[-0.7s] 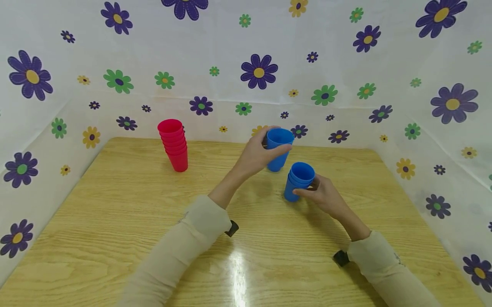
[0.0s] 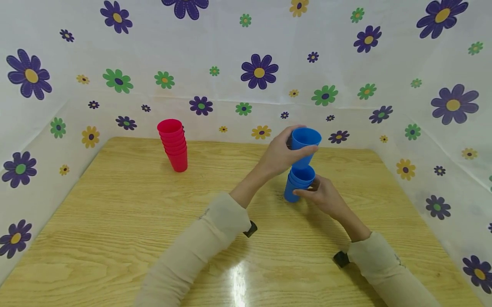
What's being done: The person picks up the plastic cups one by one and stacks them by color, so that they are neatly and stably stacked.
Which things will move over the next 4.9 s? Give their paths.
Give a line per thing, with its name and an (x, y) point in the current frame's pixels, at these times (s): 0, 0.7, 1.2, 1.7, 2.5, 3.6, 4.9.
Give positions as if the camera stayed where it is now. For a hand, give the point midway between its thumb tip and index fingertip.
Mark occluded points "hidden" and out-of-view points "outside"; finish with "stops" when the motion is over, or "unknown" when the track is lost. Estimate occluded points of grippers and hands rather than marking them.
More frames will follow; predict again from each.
blue plastic cup: (304, 146) (309, 158) (304, 171) stops
blue plastic cup: hidden (276, 154) (276, 154) (276, 154) (276, 154) (278, 156) (284, 140)
left hand: (309, 137) (314, 149) (309, 149) (298, 146) (276, 143) (278, 150) (284, 133)

